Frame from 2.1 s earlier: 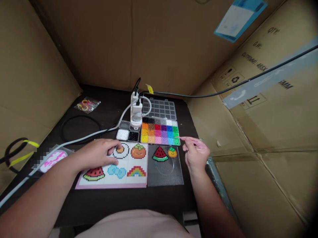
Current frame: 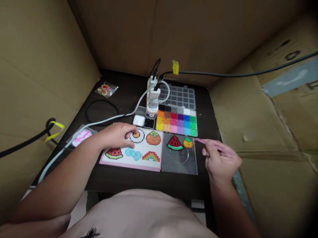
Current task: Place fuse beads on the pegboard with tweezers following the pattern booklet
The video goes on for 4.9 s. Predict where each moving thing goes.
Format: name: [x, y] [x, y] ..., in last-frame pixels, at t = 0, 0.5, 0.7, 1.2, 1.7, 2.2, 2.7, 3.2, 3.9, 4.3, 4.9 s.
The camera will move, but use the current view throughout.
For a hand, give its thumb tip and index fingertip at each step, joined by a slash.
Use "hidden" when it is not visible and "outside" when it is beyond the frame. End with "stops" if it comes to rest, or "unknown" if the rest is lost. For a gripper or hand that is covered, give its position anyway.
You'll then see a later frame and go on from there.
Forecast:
pink tweezers: [215, 146] [204, 126] [202, 126] [203, 125] [205, 126] [204, 154] [191, 158] [191, 158] [190, 158] [202, 157] [202, 125]
right hand: [206, 140]/[205, 140] [201, 122]/[199, 123] [200, 122]/[198, 123] [199, 122]/[197, 123] [201, 122]/[199, 123] [197, 149]/[194, 150] [185, 155]/[183, 156] [184, 155]/[182, 156] [183, 155]/[182, 156] [196, 151]/[193, 152] [199, 121]/[198, 122]

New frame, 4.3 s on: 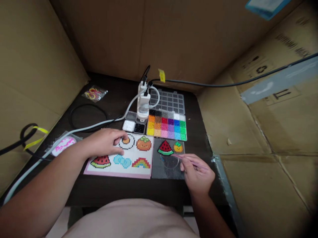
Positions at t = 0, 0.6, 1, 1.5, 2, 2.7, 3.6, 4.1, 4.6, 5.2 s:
pink tweezers: [190, 162] [191, 129] [191, 129] [194, 130] [187, 161] [180, 163] stops
right hand: [185, 156]/[182, 157] [188, 125]/[187, 126] [188, 125]/[187, 126] [189, 125]/[188, 126] [180, 156]/[177, 157] [175, 160]/[172, 161] stops

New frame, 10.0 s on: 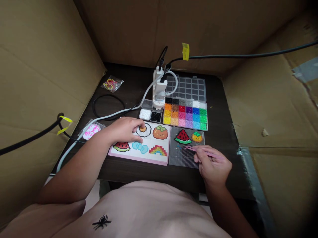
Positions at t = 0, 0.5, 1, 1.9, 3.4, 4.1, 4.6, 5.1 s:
pink tweezers: [203, 152] [203, 153] [204, 153] [219, 121] [213, 120] [219, 121] [203, 156] [202, 156]
right hand: [197, 149]/[196, 149] [197, 149]/[195, 150] [198, 150]/[197, 150] [215, 116]/[213, 117] [207, 115]/[206, 117] [213, 117]/[212, 118] [197, 152]/[196, 153] [195, 152]/[195, 153]

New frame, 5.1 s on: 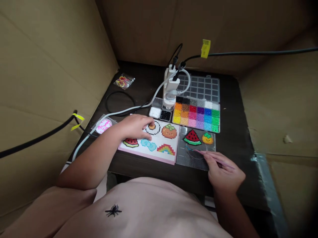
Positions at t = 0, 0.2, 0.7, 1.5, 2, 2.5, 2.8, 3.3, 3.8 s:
pink tweezers: [213, 158] [212, 157] [212, 158] [211, 157] [235, 151] [227, 121] stops
right hand: [205, 154]/[205, 154] [205, 153]/[205, 154] [205, 152]/[203, 153] [203, 152]/[202, 153] [229, 144]/[225, 144] [222, 116]/[220, 117] [221, 116]/[219, 118] [219, 117]/[218, 118] [222, 115]/[220, 116]

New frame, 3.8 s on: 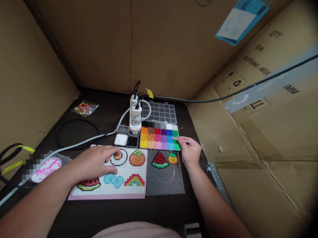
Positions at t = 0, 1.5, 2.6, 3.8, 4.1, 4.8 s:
pink tweezers: [182, 140] [183, 140] [177, 182] [186, 185] [187, 169] [188, 143]
right hand: [178, 137]/[178, 138] [179, 136]/[179, 137] [171, 179]/[170, 179] [177, 177]/[176, 177] unknown

